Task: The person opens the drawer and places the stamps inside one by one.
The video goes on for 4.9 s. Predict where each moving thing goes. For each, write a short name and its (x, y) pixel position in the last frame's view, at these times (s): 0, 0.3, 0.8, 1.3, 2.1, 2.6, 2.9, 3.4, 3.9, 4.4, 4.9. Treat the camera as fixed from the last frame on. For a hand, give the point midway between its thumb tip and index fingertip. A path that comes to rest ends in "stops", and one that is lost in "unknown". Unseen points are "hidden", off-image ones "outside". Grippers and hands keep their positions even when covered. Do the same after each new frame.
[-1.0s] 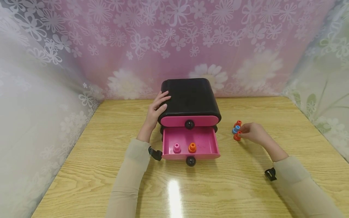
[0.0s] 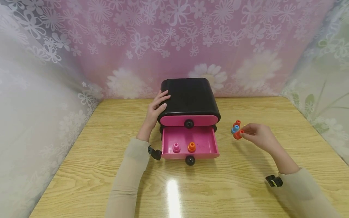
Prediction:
red stamp: (238, 134) (235, 135) (219, 137) (208, 141) (205, 144) stops
right hand: (244, 133) (240, 134) (225, 136) (212, 140) (207, 144) (207, 146) (207, 146) (208, 146) (207, 148) (203, 163) (199, 167)

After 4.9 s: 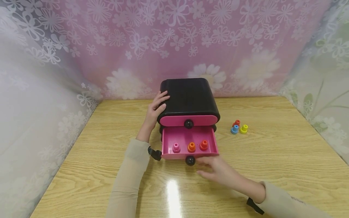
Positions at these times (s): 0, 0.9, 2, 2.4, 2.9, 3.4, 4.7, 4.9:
red stamp: (204, 145) (204, 145) (203, 137) (202, 133) (201, 130) hidden hidden hidden
pink middle drawer with black knob: (190, 147) (189, 147) (189, 142) (189, 139) (188, 136) (188, 134) (188, 131) (188, 131)
right hand: (199, 167) (197, 165) (195, 155) (194, 149) (193, 145) (193, 141) (192, 137) (192, 137)

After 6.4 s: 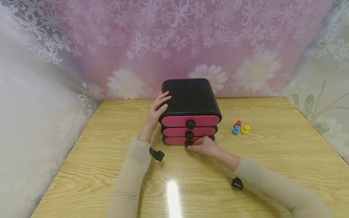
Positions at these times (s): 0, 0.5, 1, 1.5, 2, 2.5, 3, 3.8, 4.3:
pink bottom drawer with black knob: (188, 141) (188, 141) (189, 143) (189, 145) (189, 148) (190, 151) stops
right hand: (194, 149) (193, 148) (192, 152) (193, 155) (197, 162) (194, 166) (193, 169) (195, 172) (203, 162)

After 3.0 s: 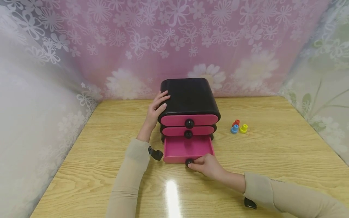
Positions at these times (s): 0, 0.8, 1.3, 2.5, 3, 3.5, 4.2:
right hand: (193, 168) (195, 171) (202, 160) (233, 132) (246, 125) stops

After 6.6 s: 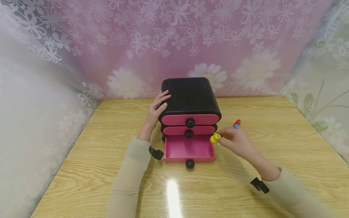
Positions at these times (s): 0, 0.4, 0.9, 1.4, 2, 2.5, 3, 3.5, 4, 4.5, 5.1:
yellow stamp: (215, 139) (202, 142) (189, 145) (178, 146) (173, 150) stops
right hand: (220, 137) (207, 141) (193, 144) (182, 146) (177, 150) (176, 152) (175, 152) (179, 150) (197, 144) (213, 137) (229, 130)

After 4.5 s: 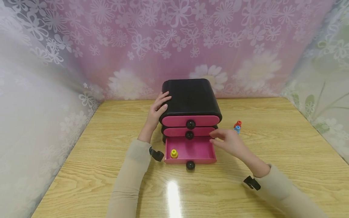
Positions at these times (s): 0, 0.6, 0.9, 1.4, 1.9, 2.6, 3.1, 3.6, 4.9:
right hand: (213, 138) (230, 131) (237, 129) (241, 127) (243, 125) (240, 127) (239, 128) stops

